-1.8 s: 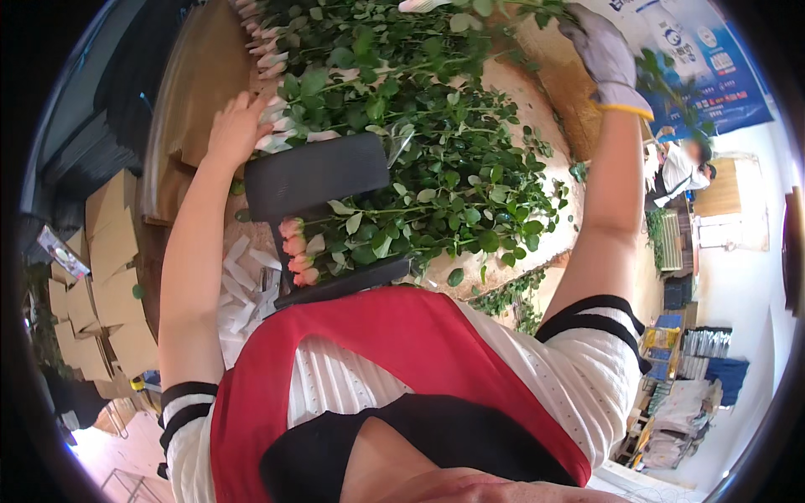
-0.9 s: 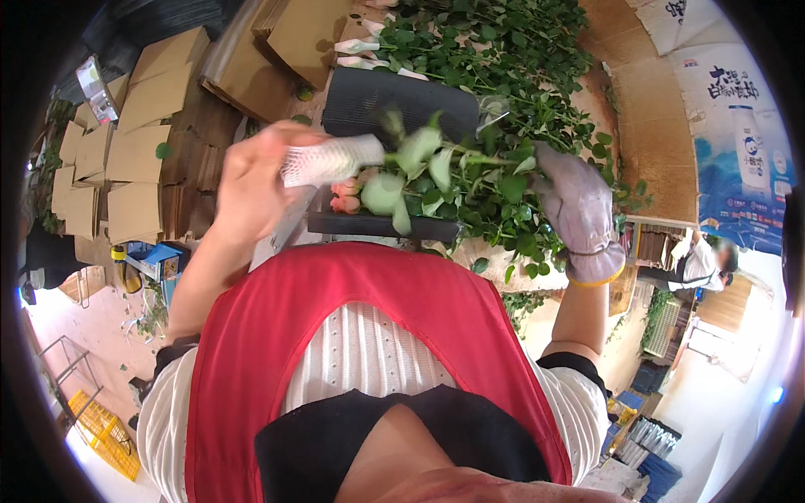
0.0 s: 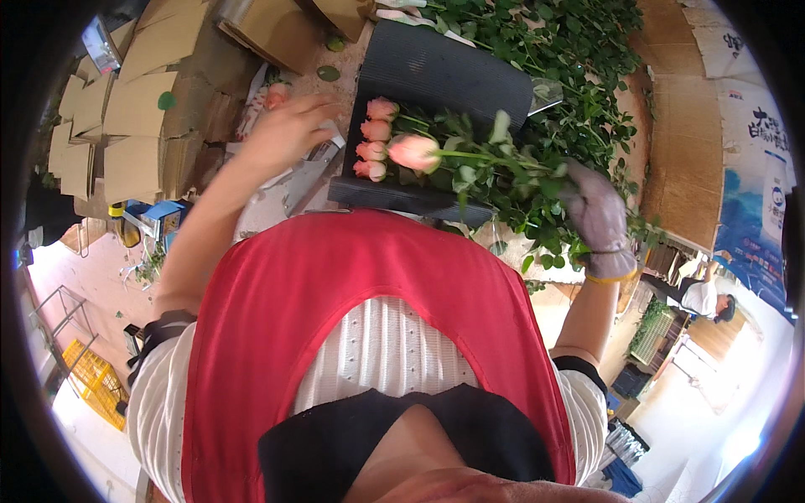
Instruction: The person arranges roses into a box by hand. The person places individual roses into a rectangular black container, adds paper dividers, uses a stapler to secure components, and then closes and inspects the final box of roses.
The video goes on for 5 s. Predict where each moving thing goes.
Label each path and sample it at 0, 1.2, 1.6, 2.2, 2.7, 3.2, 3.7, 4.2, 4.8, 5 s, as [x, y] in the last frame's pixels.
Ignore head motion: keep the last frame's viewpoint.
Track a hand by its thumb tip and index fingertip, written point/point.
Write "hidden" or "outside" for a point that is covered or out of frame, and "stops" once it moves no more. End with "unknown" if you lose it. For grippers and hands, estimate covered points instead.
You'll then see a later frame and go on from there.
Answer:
pink rose with leafy stem: [484, 161] [417, 120] [423, 121] [423, 121] [423, 121] [423, 121] [423, 121] [423, 121] hidden hidden
folded black corrugated wrapper: [434, 107] [434, 107] [434, 107] [434, 107] [434, 107] [434, 107] [434, 107] [434, 107] [437, 139] [427, 138]
left hand: [324, 141]/[335, 109] [381, 144]/[395, 121] [360, 142]/[367, 117] [377, 169]/[384, 147] [381, 159]/[389, 135] [375, 162]/[385, 131] [380, 163]/[389, 138] [378, 162]/[386, 135] [356, 164]/[367, 144] [347, 191]/[357, 177]
right hand: [576, 188]/[569, 162] [437, 133]/[419, 116] [474, 153]/[468, 113] [374, 154]/[354, 136] unknown

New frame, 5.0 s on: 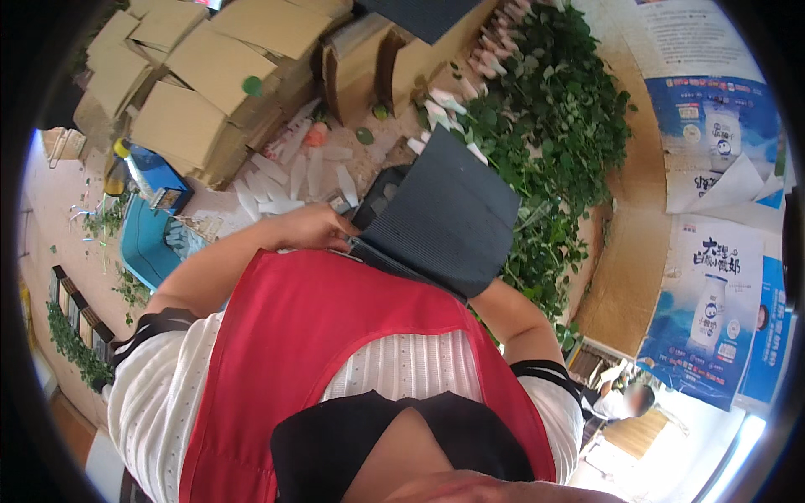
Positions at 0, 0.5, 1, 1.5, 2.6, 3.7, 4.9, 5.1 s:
folded black corrugated wrapper: [434, 226] [414, 224] [415, 223] [441, 210] stops
small brown cardboard divider: hidden hidden [367, 50] [395, 206] [398, 214] [407, 207] stops
pink rose with leafy stem: hidden hidden hidden hidden hidden [554, 180] [434, 265] [434, 265]
bunch of three pink roses: hidden hidden hidden hidden hidden hidden [513, 108] [646, 148]
left hand: [342, 245]/[354, 235] [360, 242]/[358, 227] [349, 242]/[354, 230] [331, 234]/[346, 228] [334, 225]/[355, 233] [358, 233]/[370, 234] [334, 248]/[350, 246] [348, 239]/[372, 234]
right hand: [404, 238]/[403, 219] [410, 276]/[411, 256] [391, 81]/[395, 41] [412, 231]/[413, 236] [413, 221]/[415, 231] [598, 243]/[600, 220] [529, 114]/[529, 106] [635, 166]/[641, 166]

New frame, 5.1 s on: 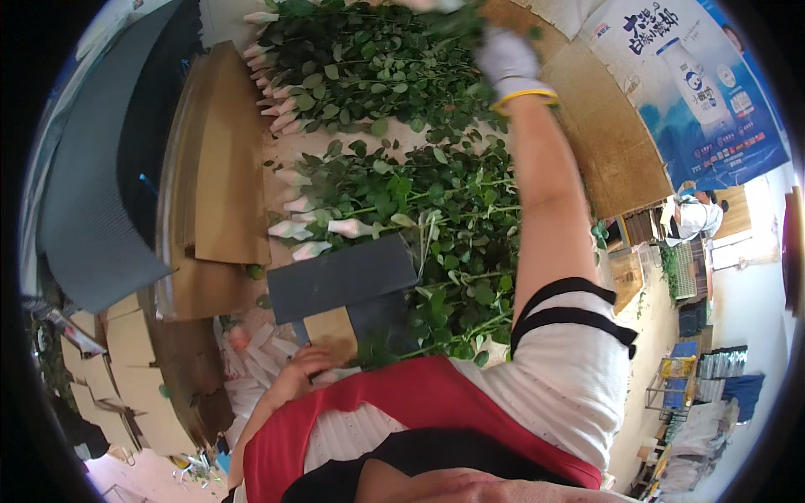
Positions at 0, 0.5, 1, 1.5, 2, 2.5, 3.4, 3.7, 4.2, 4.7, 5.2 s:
pink rose with leafy stem: [428, 346] [428, 346] [428, 346] [428, 346] [428, 346] [428, 346] [383, 350] [384, 359] [377, 361] stops
bunch of three pink roses: [472, 19] [342, 272] [339, 320] [325, 306] [326, 273] [348, 257] [384, 328] [381, 344] [385, 312] [370, 348] [353, 342]
white mesh bud sleeve: hidden [334, 386] [334, 386] [334, 386] [334, 386] [334, 386] [347, 349] [341, 357] hidden hidden hidden
white mesh bud sleeve: hidden [239, 288] [320, 324] [325, 310] hidden hidden hidden hidden hidden hidden hidden
white mesh bud sleeve: hidden [293, 330] [339, 354] [345, 341] [340, 303] [373, 306] hidden hidden hidden hidden hidden
left hand: [331, 383]/[341, 365] [191, 282]/[249, 223] [261, 357]/[275, 308] [322, 373]/[317, 364] [294, 397]/[272, 398] [315, 465]/[295, 469] [324, 371]/[326, 354] [318, 365]/[323, 370] [340, 373]/[332, 341] [337, 383]/[340, 366] [341, 378]/[333, 361]
right hand: [483, 45]/[489, 38] [380, 237]/[348, 205] [327, 320]/[277, 277] [334, 308]/[291, 275] [329, 272]/[296, 237] [344, 272]/[311, 231] [409, 337]/[390, 304] [400, 342]/[374, 328] [402, 331]/[386, 287] [400, 337]/[369, 320] [373, 332]/[352, 320]

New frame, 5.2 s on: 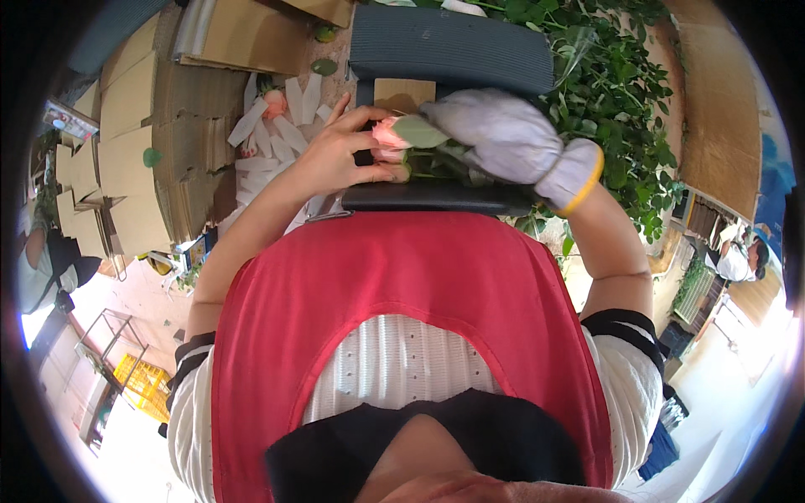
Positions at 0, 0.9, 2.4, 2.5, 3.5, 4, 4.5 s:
pink rose with leafy stem: hidden hidden hidden hidden [516, 149] [452, 119] [441, 95]
white mesh bud sleeve: hidden hidden hidden hidden [435, 133] [401, 116] [413, 124]
left hand: [386, 178]/[385, 153] [387, 163]/[389, 131] [375, 173]/[389, 139] [374, 177]/[386, 142] [391, 125]/[406, 93] [401, 126]/[411, 98] [389, 131]/[398, 99]
right hand: [453, 135]/[431, 112] [451, 117]/[418, 89] outside outside [591, 153]/[585, 121] [445, 133]/[455, 117] [476, 107]/[467, 92]

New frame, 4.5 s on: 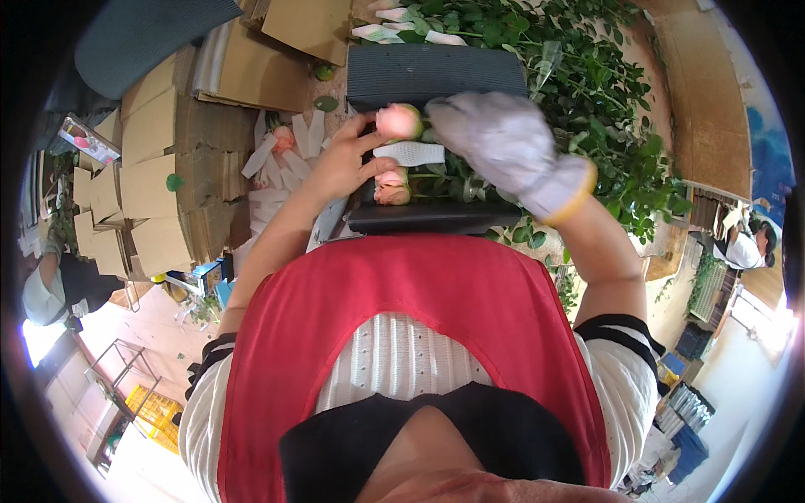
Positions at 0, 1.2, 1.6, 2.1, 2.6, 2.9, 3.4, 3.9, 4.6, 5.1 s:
folded black corrugated wrapper: [434, 101] [434, 101] [434, 101] [434, 101] [434, 101] [434, 101] [434, 101] [422, 186] [424, 131] [430, 164]
pink rose with leafy stem: [428, 123] [413, 132] [422, 123] [422, 123] [422, 123] [422, 123] [422, 123] [422, 123] hidden hidden
white mesh bud sleeve: [409, 153] [405, 167] [387, 150] hidden hidden hidden hidden hidden hidden hidden
left hand: [388, 162]/[393, 132] [388, 176]/[401, 144] [392, 169]/[399, 134] [393, 186]/[393, 150] [398, 190]/[400, 154] [399, 182]/[399, 146] [392, 173]/[397, 142] [362, 140]/[380, 130] [384, 112]/[378, 107] [378, 108]/[371, 112]
right hand: [461, 131]/[451, 117] [432, 134]/[429, 124] [422, 179]/[409, 140] [444, 187]/[446, 179] [411, 183]/[433, 180] [414, 132]/[412, 115] [419, 137]/[415, 119] [502, 274]/[489, 256] [372, 160]/[343, 140] [333, 108]/[292, 76]

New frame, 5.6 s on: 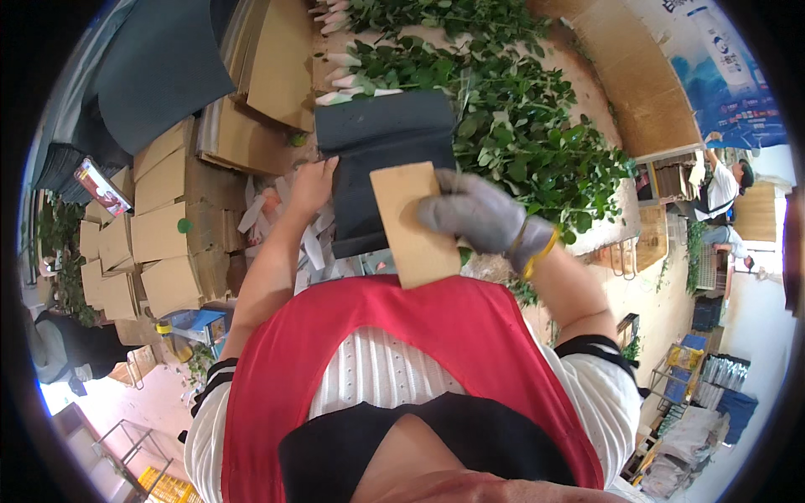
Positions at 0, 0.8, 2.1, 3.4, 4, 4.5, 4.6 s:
folded black corrugated wrapper: [371, 163] [395, 147] stops
small brown cardboard divider: [415, 224] [382, 190] hidden [374, 173] stops
bunch of mesh-sleeved roses: hidden hidden [418, 8] outside [415, 33] [398, 50] [404, 16]
left hand: [337, 156]/[331, 167] [365, 220]/[361, 176] [327, 247]/[342, 243] [311, 98]/[325, 83] [341, 28]/[366, 28] [346, 71]/[351, 70] [339, 69]/[347, 71]
right hand: [429, 196]/[420, 185] [390, 181]/[404, 177] [425, 10]/[424, 6] outside [408, 19]/[408, 2] [400, 43]/[391, 38] [414, 16]/[407, 4]

